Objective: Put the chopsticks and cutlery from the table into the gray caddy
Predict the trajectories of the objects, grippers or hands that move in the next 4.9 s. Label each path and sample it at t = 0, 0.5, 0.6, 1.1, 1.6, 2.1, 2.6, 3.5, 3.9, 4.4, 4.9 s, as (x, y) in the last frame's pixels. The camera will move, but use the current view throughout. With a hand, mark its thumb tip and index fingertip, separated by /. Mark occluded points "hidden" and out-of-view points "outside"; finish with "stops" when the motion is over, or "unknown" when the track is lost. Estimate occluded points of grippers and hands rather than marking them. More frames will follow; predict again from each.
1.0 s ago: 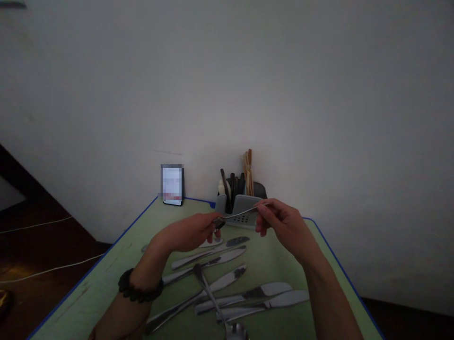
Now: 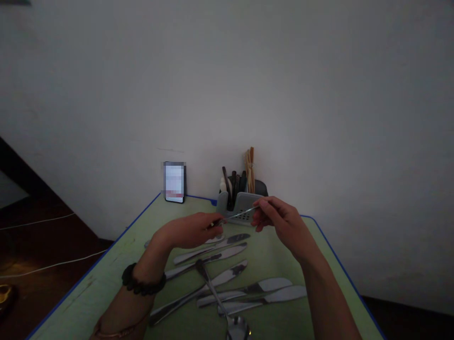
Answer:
steel spoon: (240, 213) (239, 214) (239, 214) (239, 215) (239, 214) (239, 214) (238, 213) (239, 213) (238, 210) (250, 192) (234, 182)
left hand: (225, 230)/(227, 227) (224, 233)/(227, 227) (224, 233)/(227, 226) (224, 234)/(227, 228) (223, 233)/(227, 226) (223, 235)/(227, 227) (222, 235)/(226, 226) (222, 235)/(226, 227) (221, 229)/(219, 229) (212, 225)/(212, 233) (206, 230)/(209, 235)
right hand: (259, 200)/(254, 206) (257, 201)/(253, 206) (257, 201)/(253, 206) (257, 201)/(252, 205) (257, 199)/(252, 205) (257, 199)/(252, 204) (257, 198)/(253, 204) (257, 198)/(252, 203) (259, 197)/(254, 202) (279, 186)/(273, 189) (236, 170)/(234, 175)

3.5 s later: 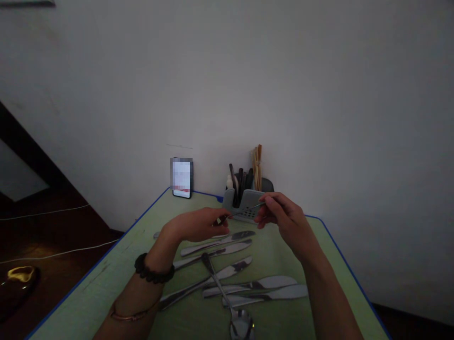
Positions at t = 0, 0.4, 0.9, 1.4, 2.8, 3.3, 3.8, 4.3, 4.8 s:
steel spoon: (245, 210) (245, 207) (258, 189) (241, 179) hidden hidden hidden hidden hidden
steel spoon: (223, 292) (223, 292) (223, 292) (223, 292) (223, 292) (226, 304) (232, 276) (238, 254) (239, 257)
left hand: (228, 231)/(232, 223) (227, 225)/(226, 225) (219, 221)/(219, 229) (212, 225)/(215, 230) (215, 231)/(217, 234) (201, 275)/(212, 257) (210, 257)/(211, 253) (219, 241)/(216, 239) (211, 242)/(215, 240)
right hand: (265, 196)/(260, 201) (267, 195)/(262, 200) (288, 184)/(281, 188) (244, 168)/(241, 173) (245, 215)/(241, 218) (242, 286)/(240, 272) (228, 284)/(233, 284) (239, 258)/(245, 268) (240, 260)/(246, 272)

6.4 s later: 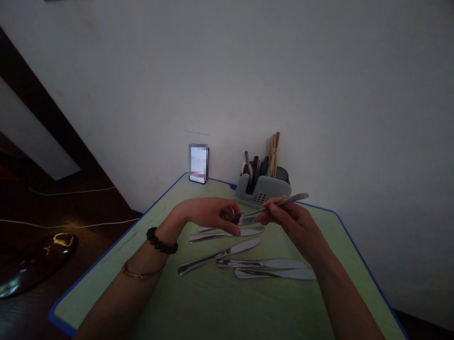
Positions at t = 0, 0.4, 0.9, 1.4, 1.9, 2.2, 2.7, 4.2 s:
steel spoon: (268, 208) (264, 209) (265, 207) (262, 205) (262, 203) (288, 188) (269, 156) (247, 175)
left hand: (240, 234)/(239, 222) (238, 236)/(233, 225) (236, 225)/(236, 224) (241, 223)/(231, 222) (241, 219)/(227, 223) (231, 214)/(224, 221) (222, 216)/(226, 218) (214, 219)/(217, 211)
right hand: (270, 204)/(265, 206) (282, 197)/(280, 198) (289, 194)/(284, 199) (285, 196)/(280, 199) (284, 194)/(278, 199) (318, 185)/(310, 186) (278, 148)/(275, 150) (257, 173)/(254, 167)

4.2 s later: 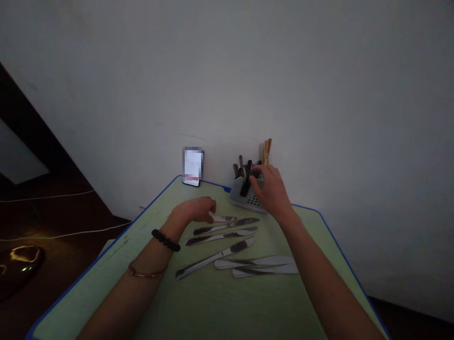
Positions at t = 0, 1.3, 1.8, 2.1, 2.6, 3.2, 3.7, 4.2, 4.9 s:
steel table knife: hidden hidden (211, 215) (231, 204) (231, 197) (237, 192) (256, 208) (252, 202) (264, 201)
right hand: (253, 176)/(250, 170) (252, 232)/(249, 229) (253, 232)/(249, 230) (249, 221)/(244, 221) (250, 209)/(241, 223) (262, 207)/(269, 221) (266, 202)/(271, 211) (262, 199)/(260, 201) (285, 190)/(275, 194)

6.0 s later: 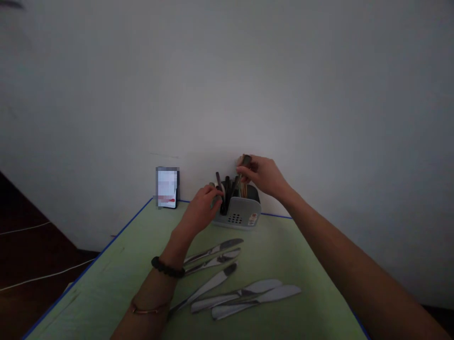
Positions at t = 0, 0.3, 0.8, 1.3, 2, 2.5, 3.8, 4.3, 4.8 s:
steel table knife: (257, 301) (257, 301) (257, 301) (257, 301) (257, 301) (258, 286) (296, 288) (252, 272) (248, 272)
left hand: (220, 197)/(224, 194) (218, 198)/(222, 196) (218, 197)/(222, 196) (218, 201)/(218, 200) (219, 270)/(222, 246) (218, 289)/(223, 278) (214, 273)/(220, 248) (216, 282)/(219, 268) (218, 282)/(217, 267)
right hand: (237, 167)/(239, 170) (236, 180)/(237, 179) (238, 174)/(233, 172) (250, 212)/(247, 212) (243, 287)/(240, 262) (238, 301)/(240, 292) (294, 288)/(299, 288) (276, 267)/(280, 262) (274, 269)/(272, 261)

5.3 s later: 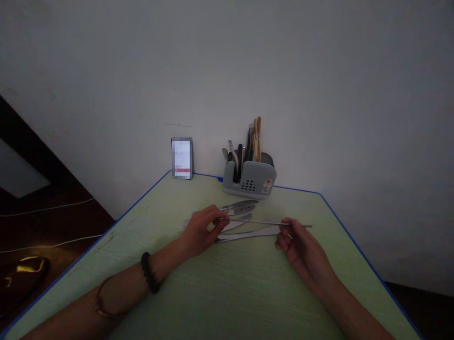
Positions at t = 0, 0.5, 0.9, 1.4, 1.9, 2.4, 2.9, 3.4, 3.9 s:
steel table knife: (264, 223) (268, 220) (291, 152) (257, 132) (242, 147) (238, 151) stops
left hand: (226, 220)/(228, 220) (223, 215)/(225, 215) (219, 203)/(222, 199) (221, 210)/(228, 210) (222, 213)/(229, 215) (222, 215)/(228, 217) (221, 215)/(228, 217) (221, 216)/(228, 217) (222, 222)/(227, 217)
right hand: (293, 221)/(283, 221) (298, 218)/(284, 219) (316, 137)/(301, 151) (257, 119)/(260, 131) (239, 136)/(240, 144) (235, 139)/(237, 146) (234, 142)/(240, 144) (234, 147)/(239, 149) (254, 220)/(249, 206)

